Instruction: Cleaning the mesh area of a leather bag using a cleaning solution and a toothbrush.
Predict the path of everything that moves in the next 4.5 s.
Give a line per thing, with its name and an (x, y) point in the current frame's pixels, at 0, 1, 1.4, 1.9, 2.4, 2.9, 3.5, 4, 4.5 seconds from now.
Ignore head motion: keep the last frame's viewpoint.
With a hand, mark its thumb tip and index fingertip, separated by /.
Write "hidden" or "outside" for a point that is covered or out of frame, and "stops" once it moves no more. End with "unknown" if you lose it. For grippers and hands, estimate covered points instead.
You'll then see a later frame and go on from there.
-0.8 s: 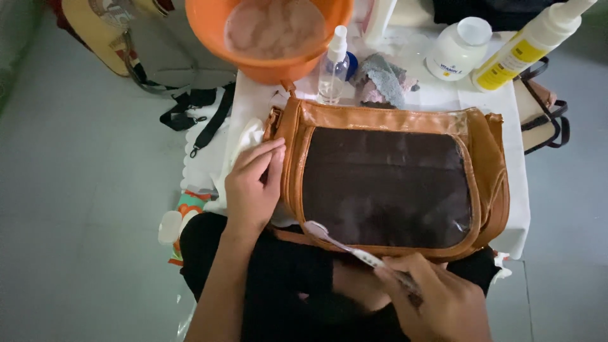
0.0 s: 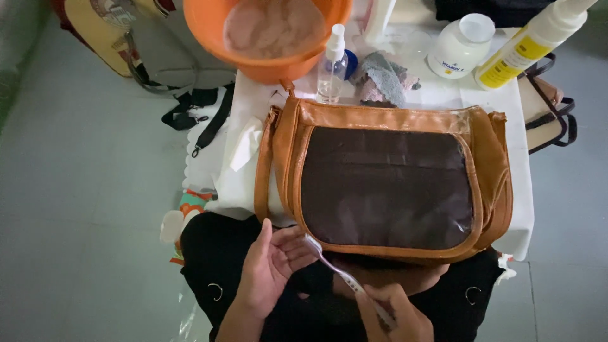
white and purple toothbrush: (349, 279) (347, 274) (345, 271) (346, 274) (357, 283) (365, 292) (494, 169) (425, 60) (414, 100)
left hand: (263, 224)/(306, 229) (260, 225)/(305, 231) (262, 225)/(305, 231) (259, 224)/(301, 229) (260, 224)/(306, 229) (256, 225)/(304, 229) (284, 303)/(276, 294) (284, 290)/(277, 282) (283, 290)/(277, 280)
right hand: (359, 301)/(369, 299) (360, 297)/(368, 294) (356, 294)/(362, 287) (357, 293)/(365, 290) (367, 305)/(374, 299) (376, 309)/(380, 300) (508, 194)/(523, 179) (451, 76)/(449, 58) (442, 104)/(435, 97)

